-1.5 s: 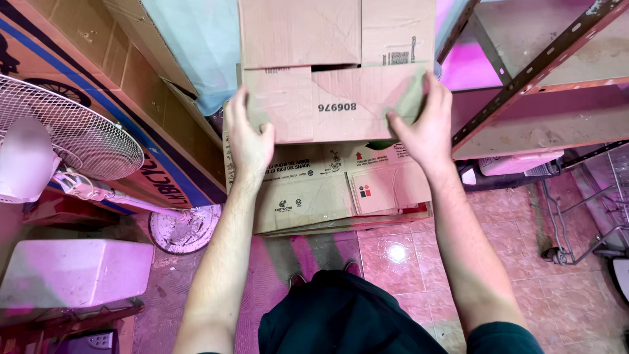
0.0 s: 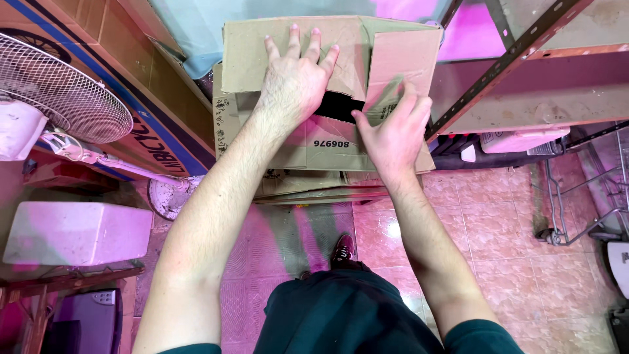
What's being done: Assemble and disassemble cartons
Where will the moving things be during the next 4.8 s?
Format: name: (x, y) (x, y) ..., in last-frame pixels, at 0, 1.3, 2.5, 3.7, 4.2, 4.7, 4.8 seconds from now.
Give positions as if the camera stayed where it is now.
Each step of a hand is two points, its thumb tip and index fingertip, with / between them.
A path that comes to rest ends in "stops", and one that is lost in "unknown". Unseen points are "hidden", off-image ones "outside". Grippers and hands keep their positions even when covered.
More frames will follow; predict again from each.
green Terma cardboard box: (332, 96) (293, 141) (313, 126) (318, 117) (313, 116) (312, 111) (308, 110)
left hand: (321, 79)/(334, 45) (188, 163)/(229, 166) (269, 162)/(274, 168) (304, 140)/(291, 117) (291, 142)/(282, 120) (296, 132)/(275, 110) (309, 116)/(295, 96)
right hand: (355, 116)/(407, 83) (434, 168)/(430, 153) (405, 168)/(396, 155) (359, 137)/(369, 127) (323, 141)/(328, 113) (342, 119)/(363, 89) (340, 124)/(358, 93)

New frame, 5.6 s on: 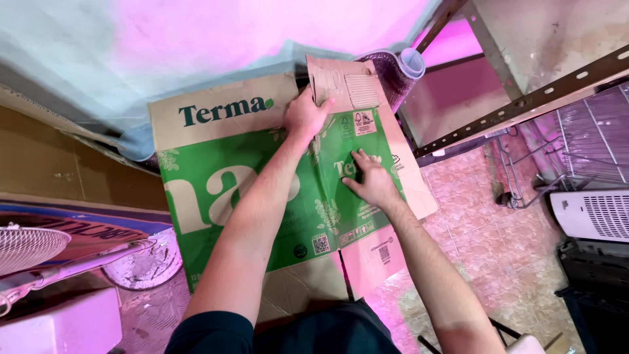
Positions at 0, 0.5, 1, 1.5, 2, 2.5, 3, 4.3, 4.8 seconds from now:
green Terma cardboard box: (285, 187) (291, 189) (289, 179) (289, 180) (291, 182) (293, 183) (296, 190) (333, 262) (333, 262)
left hand: (333, 101)/(318, 95) (320, 139)/(340, 130) (316, 179)/(307, 147) (311, 179)/(302, 153) (303, 223)/(284, 205) (304, 227)/(286, 206) (308, 249)/(307, 247) outside outside
right hand: (343, 181)/(351, 153) (372, 145)/(380, 147) (335, 194)/(347, 160) (339, 199)/(342, 161) (341, 205)/(346, 178) (344, 226)/(345, 196) (347, 227)/(350, 222) outside outside

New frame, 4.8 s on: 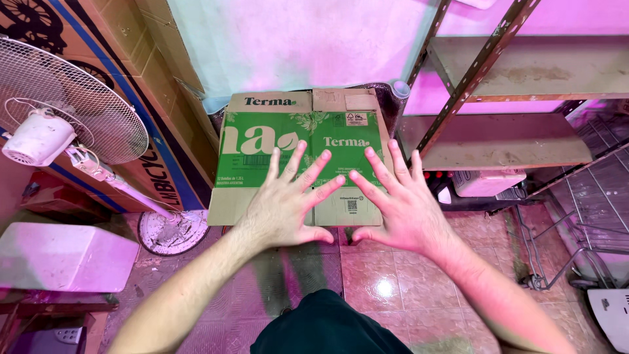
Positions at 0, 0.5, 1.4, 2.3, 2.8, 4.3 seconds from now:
left hand: (335, 247)/(346, 177) (293, 246)/(345, 196) (319, 215)/(340, 162) (286, 241)/(288, 208) (286, 240)/(288, 216) (286, 210)/(286, 177)
right hand: (350, 244)/(349, 173) (388, 240)/(352, 185) (359, 231)/(350, 172) (343, 240)/(337, 203) (345, 239)/(340, 212) (328, 203)/(321, 173)

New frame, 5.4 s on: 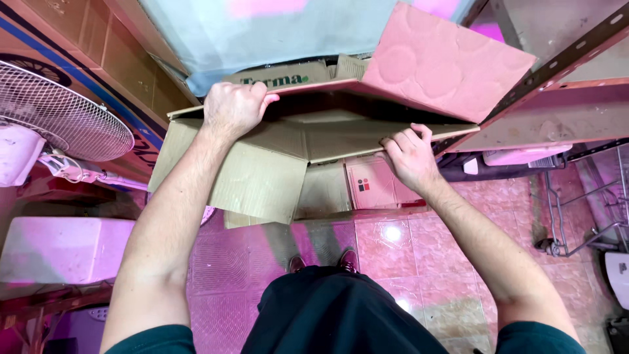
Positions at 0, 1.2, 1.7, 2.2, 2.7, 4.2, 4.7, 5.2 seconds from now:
green Terma cardboard box: (329, 120) (334, 115) (335, 119) (341, 131) (337, 122) (340, 121) stops
left hand: (279, 99)/(255, 99) (311, 134)/(304, 93) (288, 175)/(289, 161) (260, 189)/(254, 135) (275, 178)/(256, 136) (272, 164)/(209, 168) (253, 163)/(197, 147) (329, 175)/(327, 155)
right hand: (375, 154)/(384, 143) (352, 99)/(364, 47) (366, 52)/(373, 28) (388, 26)/(383, 29) (383, 34)/(389, 33) (365, 63)/(381, 32) stops

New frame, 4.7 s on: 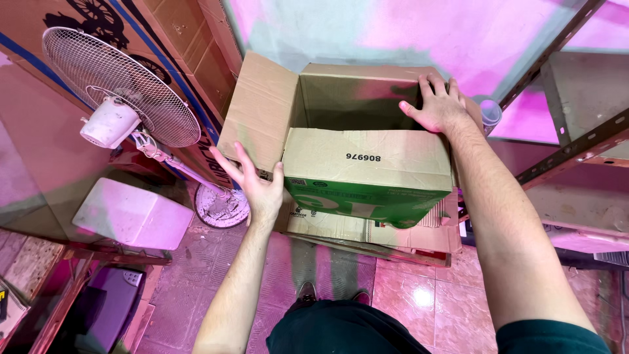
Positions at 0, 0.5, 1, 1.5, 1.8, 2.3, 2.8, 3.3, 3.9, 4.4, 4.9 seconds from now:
green Terma cardboard box: (364, 146) (365, 143) (369, 135) (365, 135) (373, 136) (377, 143) (382, 148) (362, 145) (359, 142) (363, 139) (358, 143)
left hand: (278, 164)/(235, 138) (341, 190)/(342, 171) (338, 186)/(334, 170) (355, 189)/(334, 175) (373, 133)/(369, 128) (508, 138)/(500, 131) (506, 177)/(531, 154) (430, 128)/(448, 155) (380, 134)/(397, 126) (366, 126)/(371, 120) (385, 146)/(369, 147)
right hand: (401, 101)/(422, 79) (400, 102)/(421, 79) (416, 72)/(442, 57) (461, 34)/(455, 53) (411, 100)/(424, 91) (359, 150)/(393, 126) (363, 162)/(396, 145) (386, 165)/(389, 181) (373, 141)/(410, 111) (421, 152)/(446, 120) (416, 177)/(454, 140)

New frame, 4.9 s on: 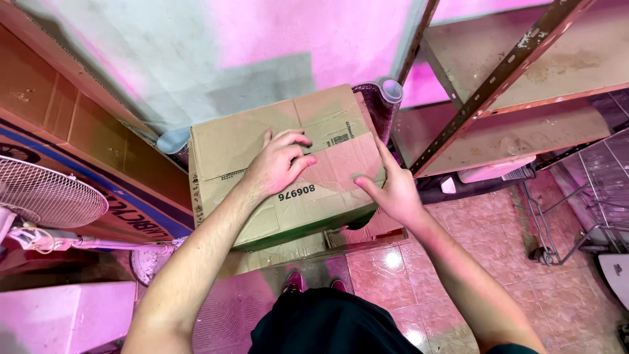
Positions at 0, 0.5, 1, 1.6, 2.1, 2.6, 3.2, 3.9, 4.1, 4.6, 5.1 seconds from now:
green Terma cardboard box: (290, 165) (289, 162) (289, 168) (284, 155) (280, 152) (277, 156) (287, 141) (283, 145) (285, 145) (296, 141) (291, 141)
left hand: (317, 160)/(301, 165) (310, 179)/(309, 154) (235, 171)/(196, 159) (196, 196)/(168, 176) (241, 194)/(207, 181) (235, 209)/(204, 189) (215, 177)/(176, 166) (207, 180)/(182, 156) (208, 186)/(187, 162) (216, 209)/(212, 170) (181, 186)/(165, 180)
right hand: (355, 181)/(376, 136) (318, 176)/(322, 137) (336, 154)/(368, 111) (368, 175)/(394, 131) (330, 166)/(360, 139) (332, 193)/(355, 163) (372, 158)/(413, 138) (290, 138)/(297, 81) (285, 104)/(281, 79) (268, 41)/(294, 38) (283, 60)/(303, 57)

